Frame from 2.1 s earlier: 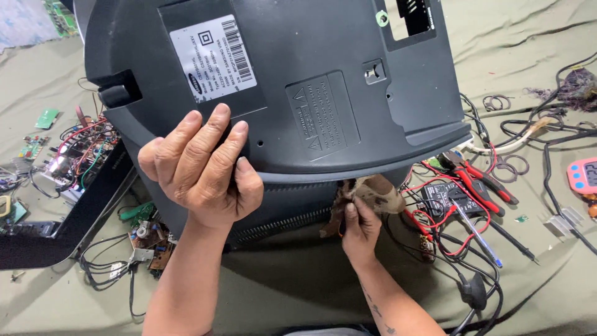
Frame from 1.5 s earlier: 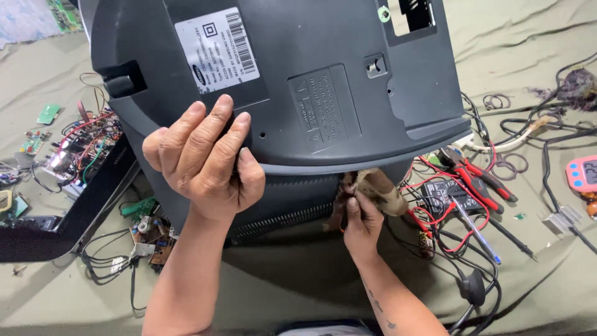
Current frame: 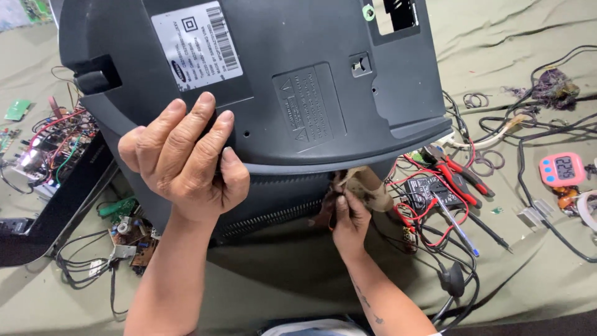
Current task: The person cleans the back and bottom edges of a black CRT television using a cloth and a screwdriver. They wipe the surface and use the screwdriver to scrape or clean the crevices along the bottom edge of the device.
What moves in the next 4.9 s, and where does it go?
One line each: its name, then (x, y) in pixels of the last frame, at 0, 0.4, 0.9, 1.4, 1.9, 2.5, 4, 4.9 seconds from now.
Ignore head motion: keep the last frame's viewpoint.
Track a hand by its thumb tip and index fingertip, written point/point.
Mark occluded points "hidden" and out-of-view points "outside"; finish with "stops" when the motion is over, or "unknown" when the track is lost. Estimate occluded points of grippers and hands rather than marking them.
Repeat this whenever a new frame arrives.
brown cleaning cloth: (358, 189) (359, 189) (360, 189) (367, 188) (365, 187) (364, 187) (373, 188) (370, 186)
orange and black screwdriver: (339, 205) (339, 204) (342, 203) (348, 200) (343, 200) (342, 206) (351, 199) (347, 203)
right hand: (341, 201)/(339, 191) (342, 202)/(339, 190) (344, 197)/(342, 187) (350, 195)/(347, 184) (347, 196)/(345, 184) (346, 197)/(341, 187) (355, 192)/(353, 182) (351, 196)/(351, 187)

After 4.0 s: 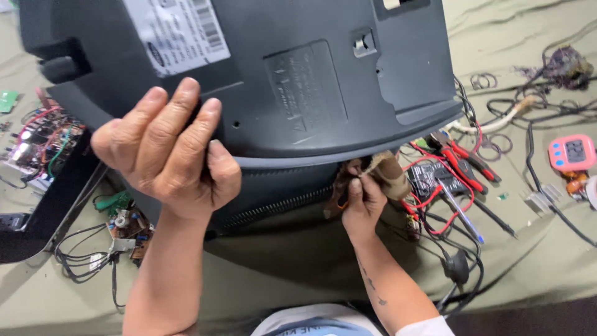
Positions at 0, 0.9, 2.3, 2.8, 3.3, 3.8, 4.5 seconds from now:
brown cleaning cloth: (375, 177) (371, 175) (372, 177) (376, 179) (380, 174) (378, 174) (386, 173)
right hand: (355, 182)/(354, 171) (351, 186)/(351, 176) (354, 185)/(352, 174) (357, 184)/(353, 171) (357, 182)/(352, 172) (357, 186)/(357, 174) (368, 178)/(363, 167)

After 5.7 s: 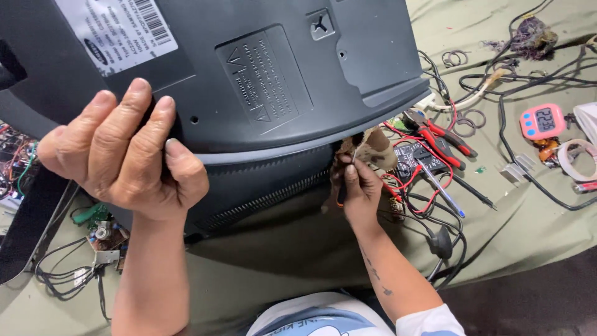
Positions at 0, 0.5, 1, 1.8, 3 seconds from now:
brown cleaning cloth: (368, 153) (365, 154) (361, 159) (331, 186) (301, 231)
orange and black screwdriver: (347, 179) (344, 177) (351, 188) (334, 225) (344, 239)
left hand: (167, 144)/(171, 104) (167, 144)/(171, 104) (165, 144)/(172, 106) (272, 233)/(270, 212) (275, 249)/(282, 232)
right hand: (350, 168)/(344, 158) (347, 167)/(341, 157) (351, 175)/(344, 165) (330, 215)/(324, 209) (310, 229)/(312, 208)

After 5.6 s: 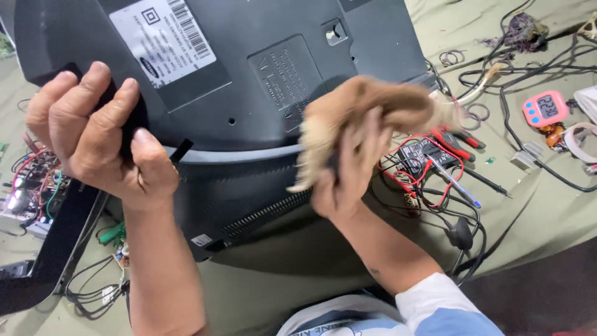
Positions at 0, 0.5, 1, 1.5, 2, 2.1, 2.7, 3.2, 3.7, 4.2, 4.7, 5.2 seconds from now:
brown cleaning cloth: (359, 112) (412, 54) (386, 85) (411, 135) (315, 200) (349, 177) (296, 229) (298, 203) (365, 161) (279, 232) (120, 235) (61, 122)
left hand: (136, 131)/(135, 89) (125, 131)/(128, 90) (119, 132)/(129, 87) (118, 131)/(126, 87) (114, 134)/(124, 91) (116, 131)/(126, 90) (124, 136)/(130, 95) (129, 129)/(127, 84) (119, 129)/(127, 96) (261, 268)/(222, 214) (136, 247)/(111, 237) (90, 123)/(44, 101)
right hand: (335, 168)/(360, 120) (408, 76)/(390, 59) (388, 110)/(393, 93) (403, 141)/(408, 126) (314, 212)/(311, 203) (349, 190)/(351, 183) (302, 226)/(288, 218) (308, 190)/(320, 171) (364, 140)/(405, 128) (313, 223)/(306, 199) (338, 149)/(334, 144) (211, 115)/(176, 9)

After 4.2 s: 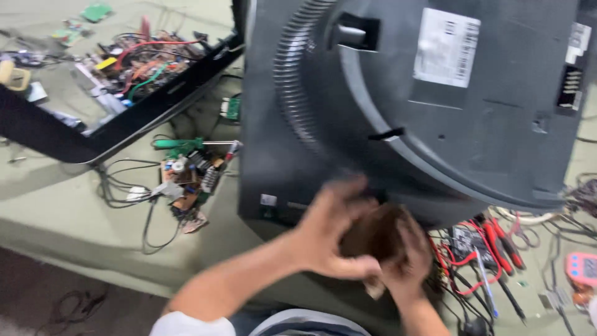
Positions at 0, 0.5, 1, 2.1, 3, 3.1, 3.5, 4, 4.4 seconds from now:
brown cleaning cloth: (375, 238) (251, 160) (255, 43) (263, 167) (264, 127) (267, 171) (269, 45) (267, 179) (287, 39)
left hand: (373, 261)/(372, 199) (255, 177)/(245, 157) (273, 57)/(257, 19) (278, 183)/(270, 157) (279, 144)/(275, 111) (282, 190)/(275, 162) (274, 75)/(259, 31) (282, 197)/(266, 163) (294, 57)/(265, 18)
right hand: (386, 246)/(392, 223) (459, 202)/(453, 196) (435, 123)/(478, 39) (446, 159)/(439, 160) (430, 129)/(472, 51) (429, 130)/(474, 51) (417, 125)/(469, 53) (425, 127)/(472, 57) (428, 126)/(474, 50)

